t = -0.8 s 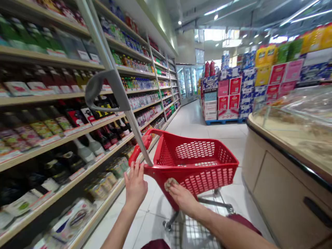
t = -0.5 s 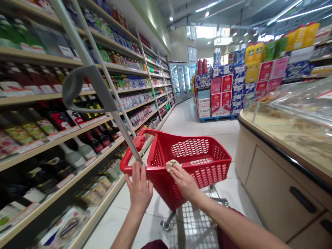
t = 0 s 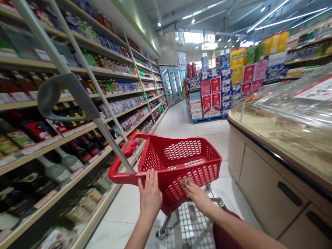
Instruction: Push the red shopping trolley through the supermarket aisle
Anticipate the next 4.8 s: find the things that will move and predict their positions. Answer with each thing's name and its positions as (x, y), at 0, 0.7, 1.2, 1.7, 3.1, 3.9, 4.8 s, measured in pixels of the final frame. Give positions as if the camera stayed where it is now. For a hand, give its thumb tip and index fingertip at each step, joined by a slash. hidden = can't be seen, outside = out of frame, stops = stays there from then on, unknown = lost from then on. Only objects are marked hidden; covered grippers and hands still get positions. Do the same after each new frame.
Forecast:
red shopping trolley: (175, 171) (175, 168) (174, 167) (174, 167) (171, 163) (173, 167) (173, 167)
crumpled beige cleaning cloth: (185, 183) (193, 162) (193, 190) (188, 184) (214, 152) (194, 181) (196, 185)
left hand: (156, 187)/(157, 170) (169, 185)/(167, 169) (187, 186)/(187, 180) (188, 185)/(185, 178) (182, 175)/(179, 168) (194, 180)/(194, 176) (194, 187)/(197, 188)
right hand: (187, 188)/(179, 184) (203, 176)/(194, 169) (196, 189)/(192, 178) (200, 187)/(196, 179) (217, 162)/(210, 154) (198, 177)/(196, 172) (202, 184)/(194, 180)

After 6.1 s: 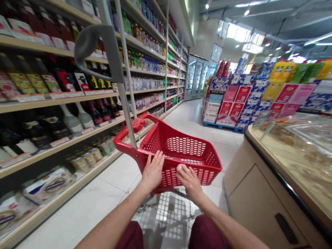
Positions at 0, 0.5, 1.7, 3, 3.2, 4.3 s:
crumpled beige cleaning cloth: (181, 169) (168, 159) (138, 147) (191, 160) (220, 168) (205, 163)
left hand: (161, 169)/(165, 156) (146, 166)/(152, 152) (117, 164)/(127, 148) (156, 171)/(161, 156) (157, 171)/(162, 157) (159, 174)/(163, 159)
right hand: (183, 181)/(176, 176) (171, 177)/(163, 173) (134, 166)/(129, 161) (197, 169)/(190, 161) (217, 174)/(212, 165) (206, 171)/(201, 162)

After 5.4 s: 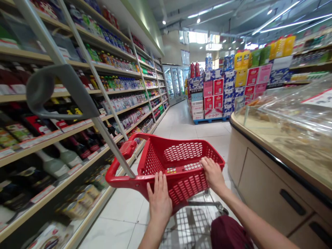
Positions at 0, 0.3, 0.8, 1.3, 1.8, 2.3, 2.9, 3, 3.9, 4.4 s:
red shopping trolley: (175, 173) (174, 173) (176, 172) (176, 172) (175, 172) (176, 172) (178, 173) (178, 172) (177, 170) (181, 165)
crumpled beige cleaning cloth: (202, 163) (179, 171) (181, 171) (204, 164) (215, 162) (187, 166) (136, 141) (106, 120) (167, 200) (169, 186)
left hand: (166, 196)/(164, 175) (165, 196)/(163, 176) (167, 196)/(166, 176) (167, 197)/(167, 176) (168, 195)/(167, 175) (128, 189)/(123, 172) (129, 192)/(127, 174) (128, 193)/(128, 174) (137, 192)/(138, 173) (143, 191)/(145, 173)
right hand: (205, 170)/(197, 162) (188, 176)/(178, 168) (189, 176)/(179, 167) (210, 169)/(202, 161) (217, 167)/(210, 159) (194, 169)/(186, 160) (144, 151)/(133, 141) (118, 138)/(101, 127) (165, 208)/(161, 205) (171, 199)/(161, 194)

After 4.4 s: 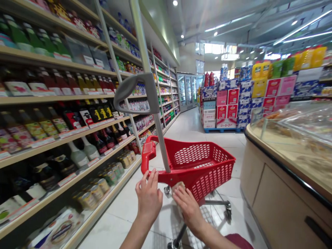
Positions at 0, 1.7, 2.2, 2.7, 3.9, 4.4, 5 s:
red shopping trolley: (192, 169) (194, 163) (205, 164) (218, 167) (215, 198) (213, 197) (209, 189)
crumpled beige cleaning cloth: (179, 188) (215, 162) (238, 162) (268, 161) (230, 181) (240, 180) (189, 172)
left hand: (155, 188)/(158, 172) (197, 164)/(194, 153) unknown
right hand: (180, 202)/(172, 195) (224, 165)/(212, 159) unknown

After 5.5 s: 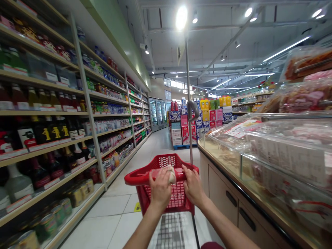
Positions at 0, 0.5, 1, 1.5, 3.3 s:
left hand: (166, 182)/(171, 172) (176, 182)/(177, 170) (172, 181)/(176, 174) (171, 183)/(175, 177) unknown

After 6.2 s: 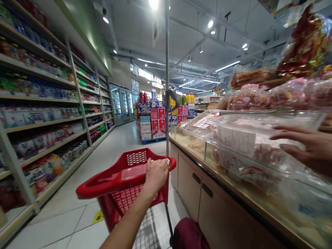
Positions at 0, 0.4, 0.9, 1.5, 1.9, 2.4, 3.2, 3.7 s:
red shopping trolley: (132, 181) (135, 180) (131, 186) (130, 191) (136, 189) (132, 184) (130, 203) (133, 201)
crumpled beige cleaning cloth: (167, 164) (170, 162) (148, 169) (150, 172) (134, 163) (156, 157) (155, 170) (151, 180)
left hand: (166, 167)/(168, 163) (170, 166)/(174, 161) (143, 175)/(148, 166) (142, 183)/(149, 173) (129, 176)/(134, 163) (109, 184)/(104, 175) (112, 208)/(109, 195) (108, 212)/(106, 198)
right hand: (272, 140)/(264, 138) (191, 150)/(183, 150) (155, 168)/(151, 171) (152, 174)/(147, 170) (136, 178)/(133, 163) (152, 162)/(153, 153) (156, 173)/(152, 173) (150, 188)/(148, 175)

